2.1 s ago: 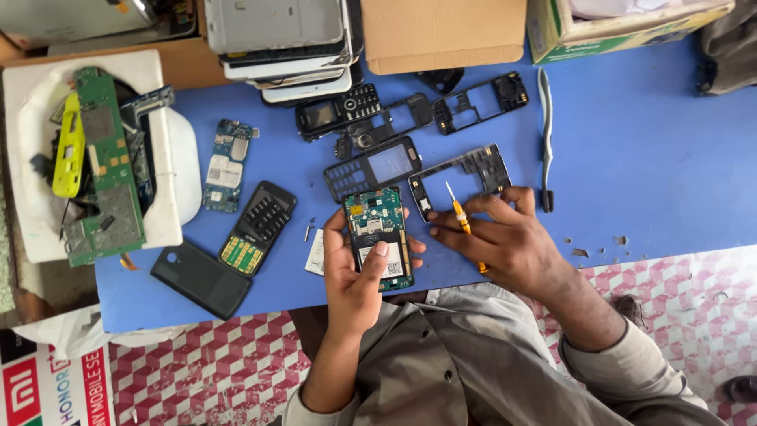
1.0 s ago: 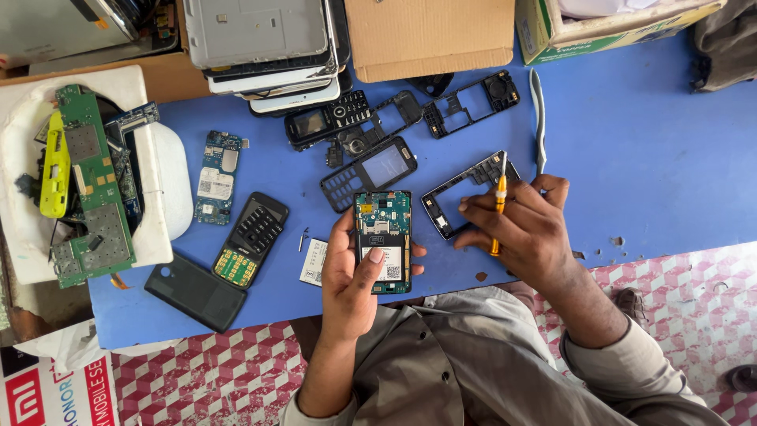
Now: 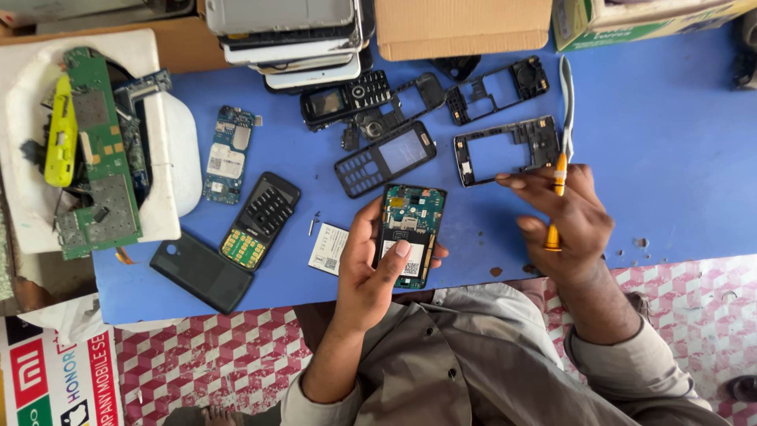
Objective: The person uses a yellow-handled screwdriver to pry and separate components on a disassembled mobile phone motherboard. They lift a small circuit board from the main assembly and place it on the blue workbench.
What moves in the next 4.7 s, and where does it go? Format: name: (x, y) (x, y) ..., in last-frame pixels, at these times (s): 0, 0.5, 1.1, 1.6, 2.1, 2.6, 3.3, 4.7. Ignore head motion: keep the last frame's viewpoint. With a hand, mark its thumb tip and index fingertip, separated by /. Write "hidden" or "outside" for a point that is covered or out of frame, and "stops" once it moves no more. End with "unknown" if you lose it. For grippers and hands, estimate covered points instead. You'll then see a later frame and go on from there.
opened smartphone with exposed circuit board: (408, 235) (422, 232) (427, 220) (429, 219) (426, 218) (427, 220) (427, 220) (432, 231)
yellow-handled screwdriver: (558, 195) (556, 211) (515, 271) (507, 264) (508, 257) (507, 241) (508, 240) (484, 279)
left hand: (405, 239)/(399, 194) (440, 233)/(423, 190) (443, 223)/(423, 186) (446, 245)/(421, 186) (439, 243)/(422, 190) (437, 244)/(425, 191) (439, 244)/(425, 192) (452, 258)/(423, 200)
right hand: (509, 211)/(520, 183) (555, 202)/(523, 165) (496, 270)/(503, 255) (492, 264)/(494, 246) (493, 261)/(496, 244) (526, 243)/(498, 243) (530, 245)/(495, 244) (483, 282)/(474, 260)

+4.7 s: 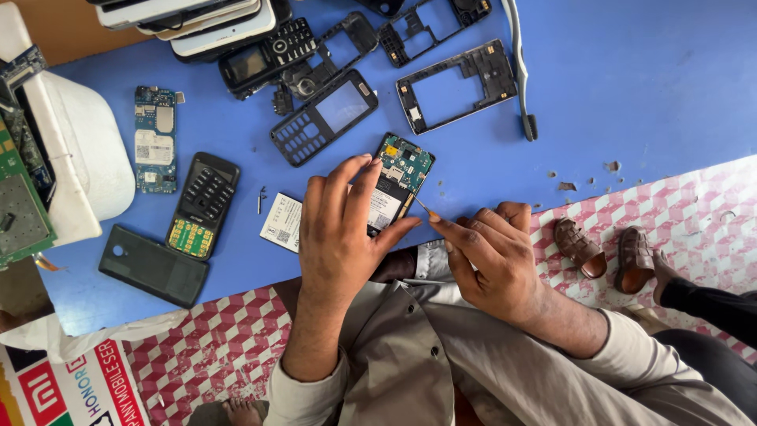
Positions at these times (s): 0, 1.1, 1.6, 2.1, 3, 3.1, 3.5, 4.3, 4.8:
yellow-handled screwdriver: (450, 234) (429, 246) (479, 195) (480, 153) (474, 151) stops
left hand: (416, 218)/(372, 162) (409, 214)/(370, 162) (404, 207)/(373, 160) stops
right hand: (451, 237)/(434, 216) (409, 262)/(406, 237) (455, 199)/(463, 182) (479, 148)/(497, 116) (467, 147)/(489, 106) (469, 146)/(491, 107) (465, 153)/(482, 116) (470, 153)/(487, 114) (466, 148)/(481, 107)

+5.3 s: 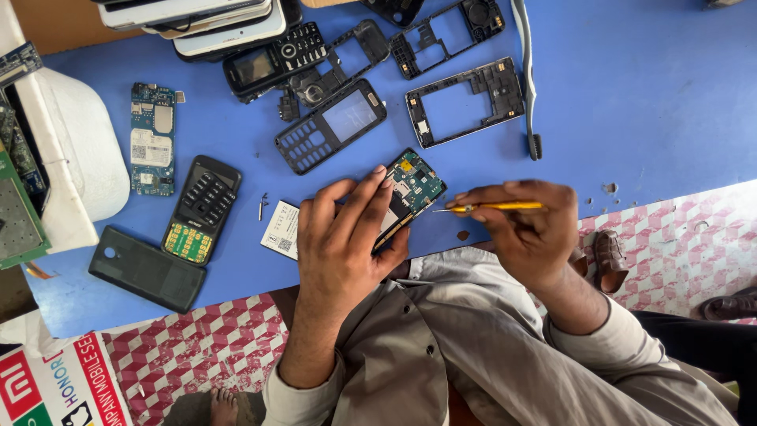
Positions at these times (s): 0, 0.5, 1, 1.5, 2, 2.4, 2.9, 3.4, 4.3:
yellow-handled screwdriver: (488, 207) (471, 238) (471, 234) (473, 233) (481, 231) (481, 231) (480, 231) (483, 230) (475, 226)
right hand: (485, 206)/(516, 187) (468, 236)/(473, 235) (467, 227)/(476, 237) (465, 226)/(475, 238) (467, 225)/(505, 230) (464, 229)/(498, 231) (463, 227)/(500, 232) (471, 224)/(507, 232) (458, 227)/(499, 229)

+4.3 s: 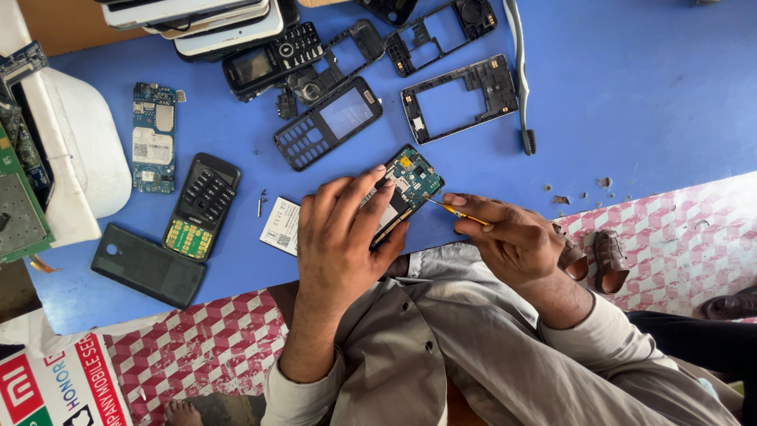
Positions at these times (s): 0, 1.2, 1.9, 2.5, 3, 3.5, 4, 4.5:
yellow-handled screwdriver: (472, 218) (486, 214) (492, 211) (486, 200) (492, 185) (493, 181) (458, 182) (475, 149)
left hand: (404, 221)/(388, 182) (421, 202)/(394, 163) (421, 206)/(393, 164) (423, 207)/(393, 163) (422, 213)/(395, 159) (422, 219)/(377, 149) (422, 215)/(374, 147) (418, 229)/(386, 155)
right hand: (455, 219)/(495, 220) (465, 214)/(501, 210) (474, 216)/(511, 212) (461, 202)/(498, 202) (483, 176)/(509, 179) (487, 161)/(510, 163) (457, 182)/(477, 173) (462, 152)/(502, 102)

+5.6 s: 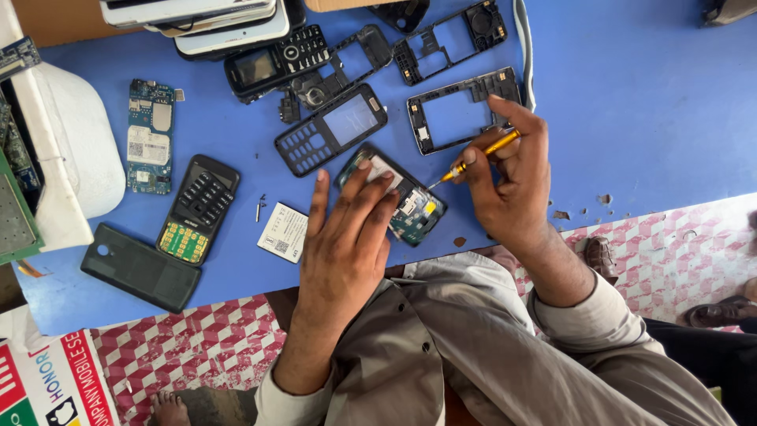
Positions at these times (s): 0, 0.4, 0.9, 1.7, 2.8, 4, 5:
yellow-handled screwdriver: (474, 160) (454, 188) (444, 249) (415, 252) (438, 250) (440, 229) (438, 212)
left hand: (381, 225)/(391, 199) (359, 204)/(354, 194) (408, 266)/(360, 193) (370, 237)/(346, 182) (370, 236)/(345, 178) stops
right hand: (472, 148)/(497, 102) (445, 187)/(467, 140) (429, 247)/(429, 229) (410, 264)/(397, 252) (415, 253)/(412, 239) (426, 237)/(417, 229) (431, 216)/(414, 213)

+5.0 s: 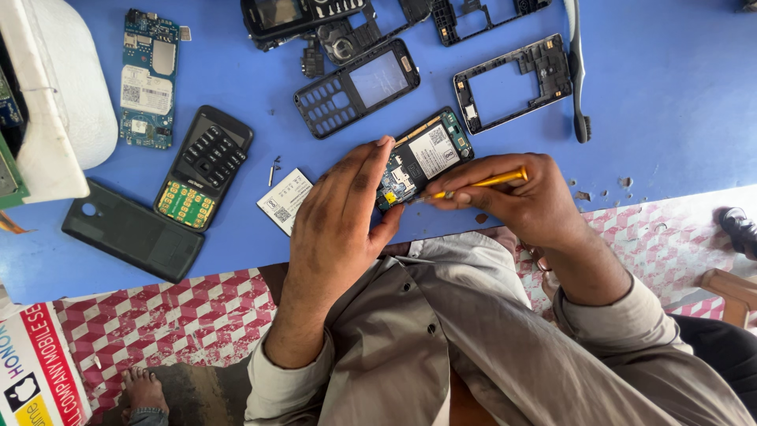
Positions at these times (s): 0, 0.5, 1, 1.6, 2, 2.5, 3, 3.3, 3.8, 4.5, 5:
yellow-handled screwdriver: (471, 186) (479, 180) (470, 190) (467, 212) (461, 235) (463, 228) (462, 229) (464, 226) (452, 147) (421, 136) (414, 132)
right hand: (463, 189)/(445, 185) (466, 184)/(452, 172) (458, 197)/(442, 187) (452, 221)/(445, 199) (439, 228)/(443, 215) (442, 226)/(444, 213) (441, 227)/(443, 213) (444, 224)/(448, 211) (436, 161)/(489, 92) (405, 173)/(438, 76) (403, 167)/(429, 82)

